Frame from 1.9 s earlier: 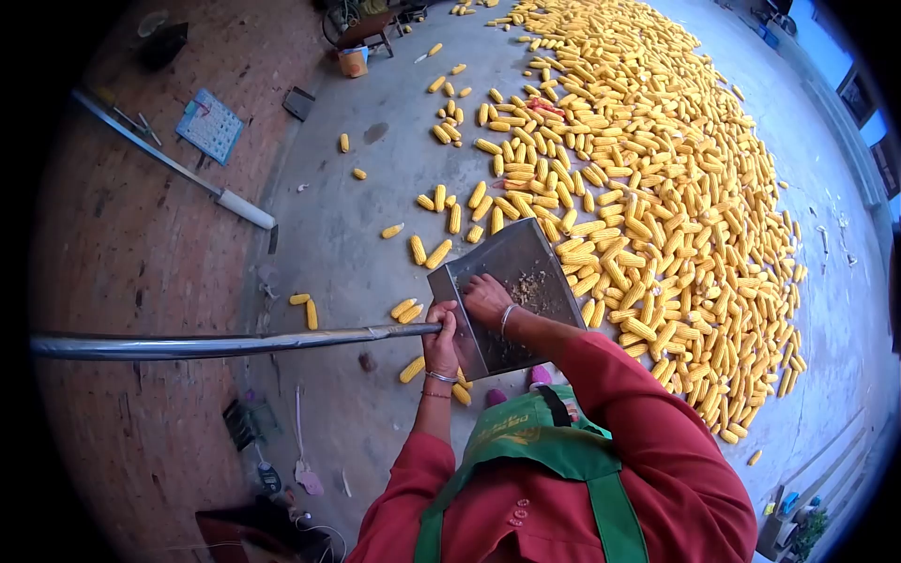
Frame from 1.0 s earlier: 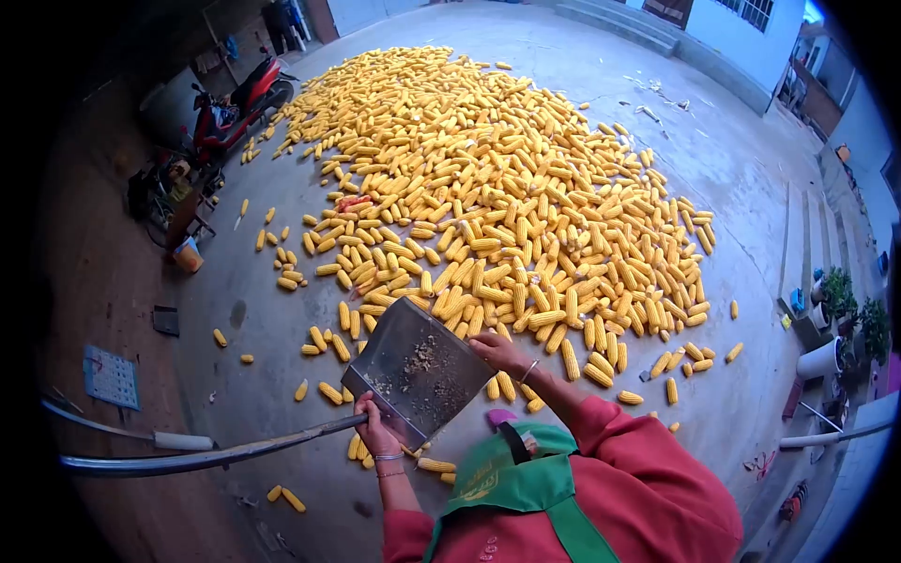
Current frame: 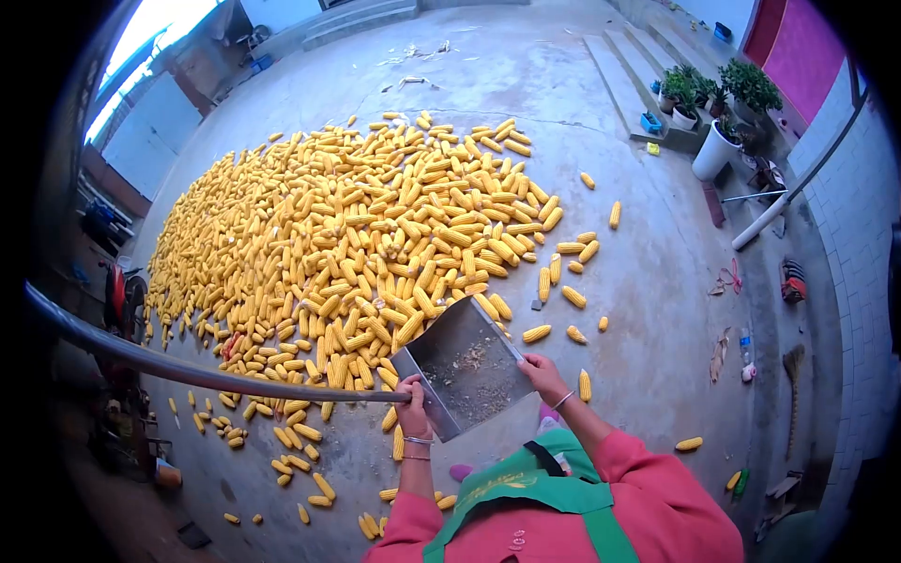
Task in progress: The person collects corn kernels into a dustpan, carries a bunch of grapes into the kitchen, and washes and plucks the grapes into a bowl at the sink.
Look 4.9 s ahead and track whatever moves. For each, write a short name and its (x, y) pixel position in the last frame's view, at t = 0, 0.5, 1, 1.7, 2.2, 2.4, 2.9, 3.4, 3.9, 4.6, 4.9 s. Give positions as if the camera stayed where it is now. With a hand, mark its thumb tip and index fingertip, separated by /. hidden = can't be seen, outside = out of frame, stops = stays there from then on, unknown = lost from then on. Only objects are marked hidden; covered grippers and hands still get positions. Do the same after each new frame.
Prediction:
long-handled metal dustpan: (465, 367) (596, 254) (623, 191) (636, 86) (599, 48) (586, 34) (563, 14) outside outside outside outside
left hand: (417, 383)/(420, 393) (561, 250)/(561, 260) (592, 177)/(590, 184) (618, 76)/(618, 81) (587, 38)/(586, 40) (574, 27)/(573, 28) (553, 8)/(553, 10) outside outside outside outside
right hand: (517, 362)/(511, 360) (638, 271)/(632, 271) (657, 216)/(653, 214) (660, 101)/(657, 101) (619, 57)/(617, 57) (607, 40)/(605, 40) (580, 19)/(578, 19) (561, 1)/(560, 2) outside outside outside

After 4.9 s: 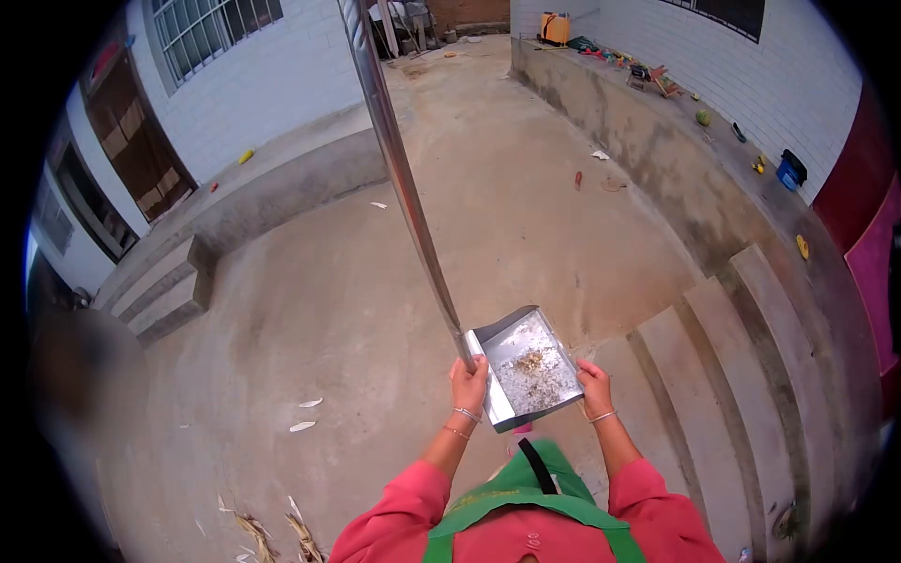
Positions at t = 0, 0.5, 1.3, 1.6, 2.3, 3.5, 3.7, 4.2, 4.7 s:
long-handled metal dustpan: (525, 367) (481, 188) (498, 95) (486, 71) (486, 49) (465, 31) (466, 31) (437, 30) (421, 34)
left hand: (483, 361)/(482, 365) (455, 180)/(455, 185) (483, 88)/(483, 91) (473, 65)/(473, 68) (476, 46)/(476, 48) (459, 27)/(458, 28) (460, 28)/(459, 29) (431, 28)/(430, 29) (415, 32)/(415, 34)
right hand: (578, 373)/(577, 361) (521, 191)/(519, 189) (521, 99)/(522, 99) (506, 75)/(505, 76) (500, 50)/(500, 51) (476, 32)/(476, 33) (476, 33)/(476, 34) (445, 31)/(444, 32) (429, 34)/(428, 35)

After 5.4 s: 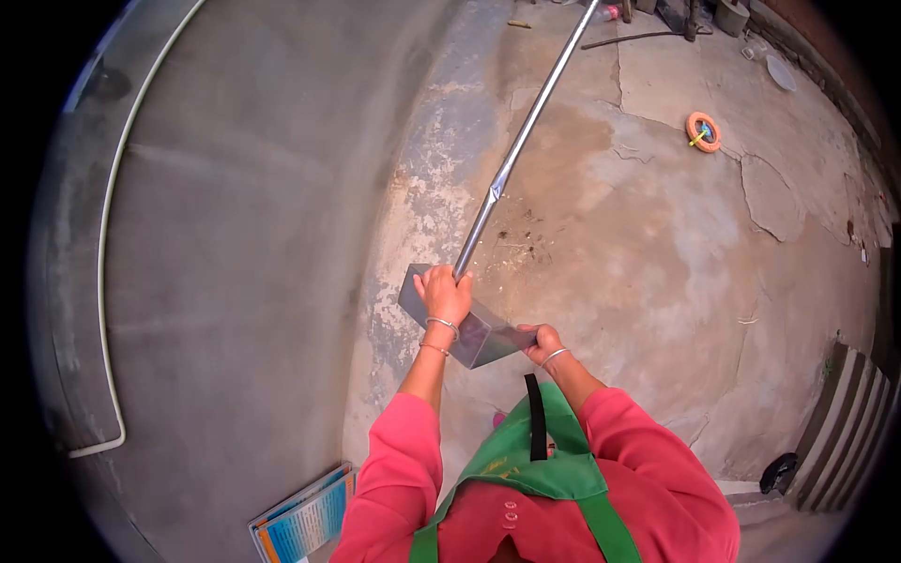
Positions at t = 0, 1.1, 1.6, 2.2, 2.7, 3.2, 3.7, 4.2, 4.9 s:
long-handled metal dustpan: (473, 324) (387, 528) outside outside outside outside outside outside outside
left hand: (469, 278)/(455, 280) outside outside outside outside outside outside outside outside
right hand: (525, 327)/(519, 325) (390, 507)/(380, 498) outside outside outside outside outside outside outside

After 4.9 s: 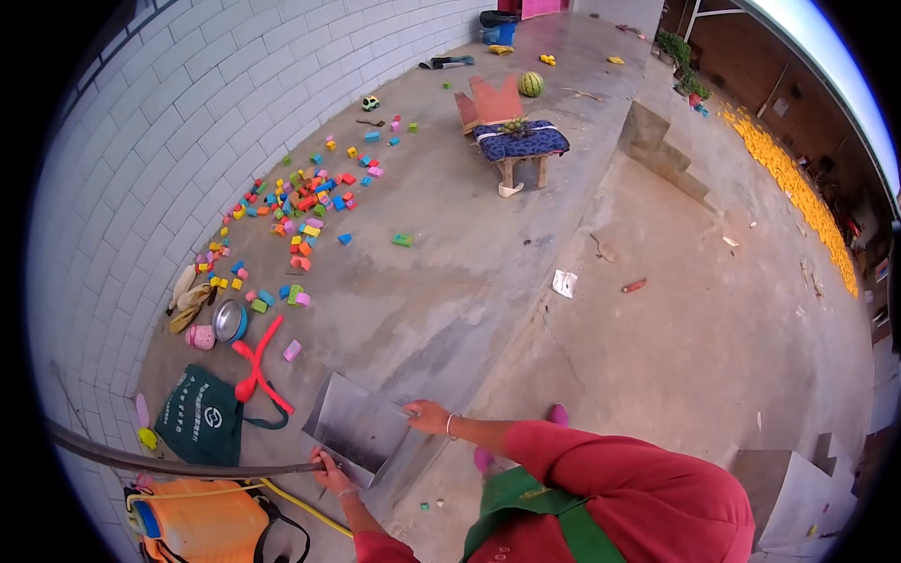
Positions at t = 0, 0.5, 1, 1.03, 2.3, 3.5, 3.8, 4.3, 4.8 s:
bunch of green and purple grapes: (515, 129) (515, 129) (515, 129) (515, 129) (526, 116) (525, 104) (524, 109) (509, 113) (525, 100)
left hand: (322, 452)/(322, 450) (433, 416)/(421, 420) (536, 184)/(536, 183) (534, 178)/(534, 178) (517, 100)/(520, 104) (517, 93)/(522, 92) (512, 99)/(517, 98) (505, 100)/(510, 97) (517, 95)/(522, 90)
right hand: (407, 419)/(405, 408) (574, 298)/(569, 292) (616, 195)/(611, 192) (616, 190)/(611, 188) (539, 98)/(536, 102) (542, 88)/(538, 83) (542, 93)/(540, 89) (551, 87)/(548, 86) (553, 84)/(548, 83)

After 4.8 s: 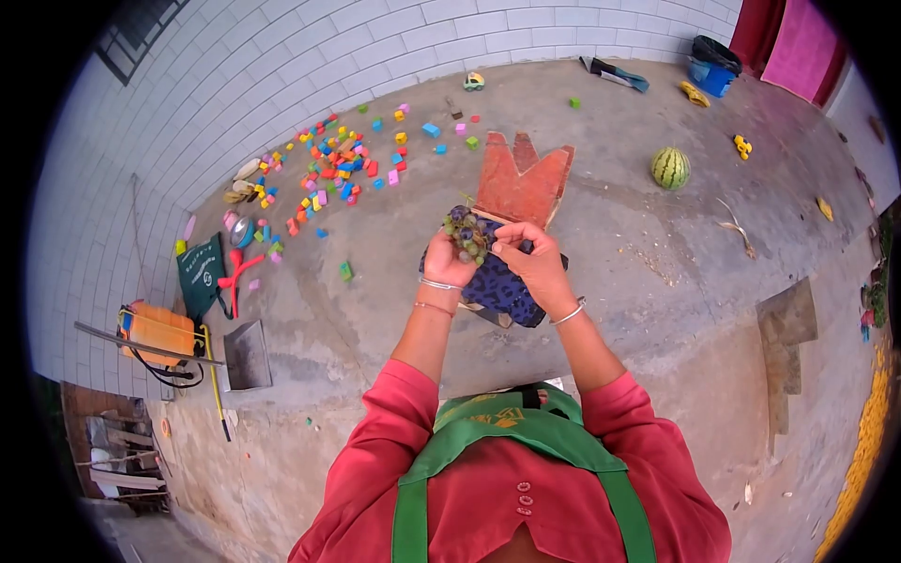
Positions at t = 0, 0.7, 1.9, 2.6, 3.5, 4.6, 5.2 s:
bunch of green and purple grapes: (467, 234) (463, 242) (461, 248) (486, 250) (501, 337) outside (672, 464)
few loose dark grapes: hidden hidden (533, 267) (527, 272) (537, 354) outside (644, 486)
left hand: (457, 220)/(472, 215) (442, 223)/(453, 223) (443, 227)/(451, 233) (464, 233)/(471, 230) (497, 305)/(510, 303) (694, 543)/(697, 545) (667, 436)/(676, 436)
right hand: (496, 247)/(498, 236) (495, 236)/(491, 241) (523, 242)/(518, 239) (523, 247)/(516, 246) (537, 337)/(531, 331) outside (658, 482)/(659, 478)

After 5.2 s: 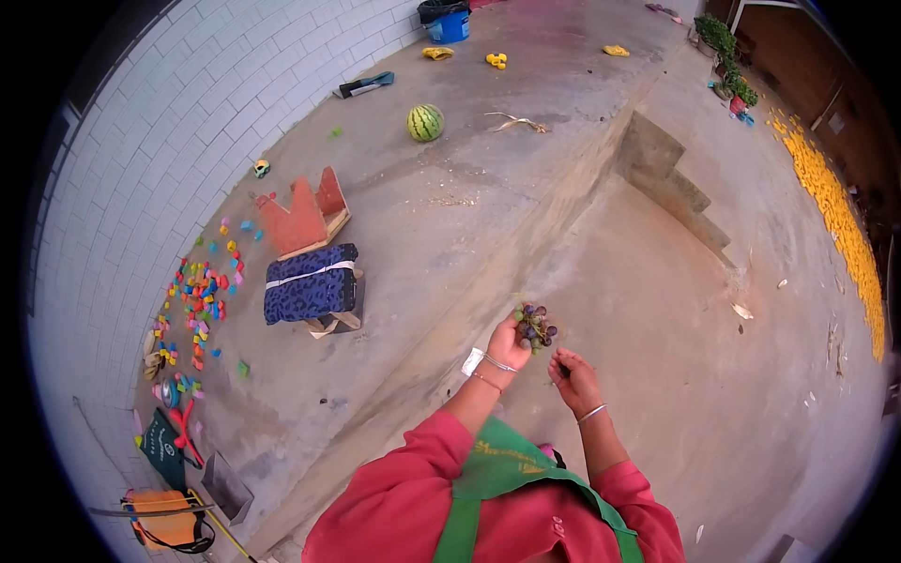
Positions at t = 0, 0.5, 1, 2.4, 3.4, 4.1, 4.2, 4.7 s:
bunch of green and purple grapes: (534, 327) (407, 285) (390, 253) (392, 240) (657, 363) (809, 365) (816, 372) (845, 408)
few loose dark grapes: (565, 370) (469, 294) (433, 244) (420, 231) (420, 231) hidden hidden hidden
left hand: (519, 310)/(528, 304) (392, 271)/(397, 268) (373, 248)/(379, 242) (378, 237)/(382, 232) (658, 348)/(666, 355) (812, 354)/(816, 357) (819, 361)/(823, 364) (850, 399)/(850, 403)
right hand: (564, 356)/(561, 352) (456, 278)/(455, 275) (423, 242)/(418, 239) (406, 205)/(408, 208) (652, 385)/(651, 382) (830, 382)/(824, 370) (825, 388)/(821, 376) (845, 418)/(847, 409)

